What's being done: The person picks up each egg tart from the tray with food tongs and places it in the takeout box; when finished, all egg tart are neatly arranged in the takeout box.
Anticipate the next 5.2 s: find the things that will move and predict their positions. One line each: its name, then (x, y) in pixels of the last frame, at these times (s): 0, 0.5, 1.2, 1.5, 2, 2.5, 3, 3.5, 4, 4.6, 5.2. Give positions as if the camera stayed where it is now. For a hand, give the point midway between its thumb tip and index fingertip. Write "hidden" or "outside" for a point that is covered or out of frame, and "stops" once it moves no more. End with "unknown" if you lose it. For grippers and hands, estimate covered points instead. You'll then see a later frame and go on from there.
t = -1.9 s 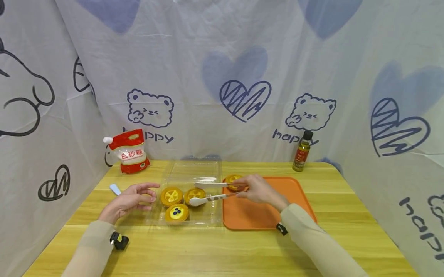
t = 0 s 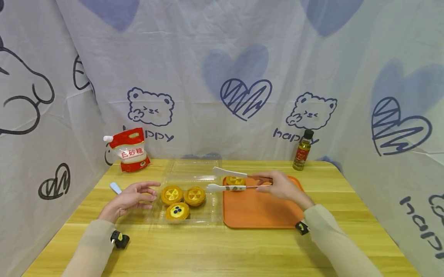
white-tipped food tongs: (244, 182) (258, 179) (262, 181) (262, 181) (261, 182) (262, 182) (262, 180) (253, 183) (243, 190) (234, 193) (230, 195)
egg tart with yellow fruit: (235, 182) (235, 182) (235, 182) (235, 182) (235, 182) (235, 181) (233, 180) (220, 184) (210, 194) (204, 204) (202, 209)
right hand: (250, 180) (263, 178) (267, 180) (266, 180) (266, 180) (267, 181) (268, 179) (260, 181) (250, 186) (241, 188) (237, 190)

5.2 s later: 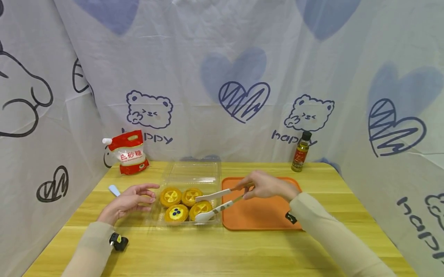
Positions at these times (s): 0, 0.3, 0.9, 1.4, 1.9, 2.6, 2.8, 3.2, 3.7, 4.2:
white-tipped food tongs: (229, 197) (231, 196) (234, 195) (240, 194) (247, 192) (264, 194) (273, 195) (284, 193) (303, 190) (313, 189)
right hand: (236, 192) (237, 191) (240, 190) (246, 190) (254, 189) (272, 194) (279, 195) (290, 195) (306, 193) (314, 195)

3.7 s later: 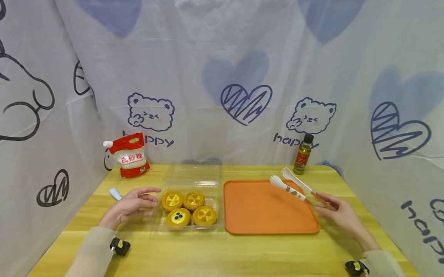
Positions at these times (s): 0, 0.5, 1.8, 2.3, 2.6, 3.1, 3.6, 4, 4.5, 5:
white-tipped food tongs: (306, 193) (316, 192) (322, 201) stops
left hand: (161, 194) (160, 194) (160, 194) (161, 194) (161, 194) (163, 190) (162, 182) (164, 178) (165, 174) (168, 175)
right hand: (309, 196) (317, 198) (321, 207) (322, 208) (320, 201) (300, 193) (268, 191) (246, 186) (228, 183) (224, 179)

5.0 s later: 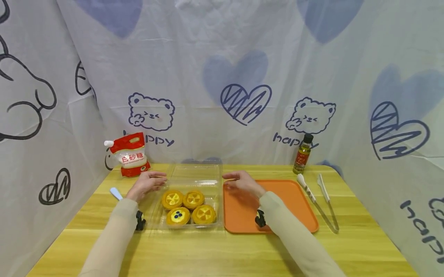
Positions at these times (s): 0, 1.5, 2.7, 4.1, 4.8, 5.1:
clear plastic takeout box: (190, 204) (190, 195) stops
left hand: (168, 174) (165, 170) (165, 174) (162, 179) (161, 190) (160, 195)
right hand: (224, 178) (220, 169) (221, 174) (221, 180) (221, 192) (221, 195)

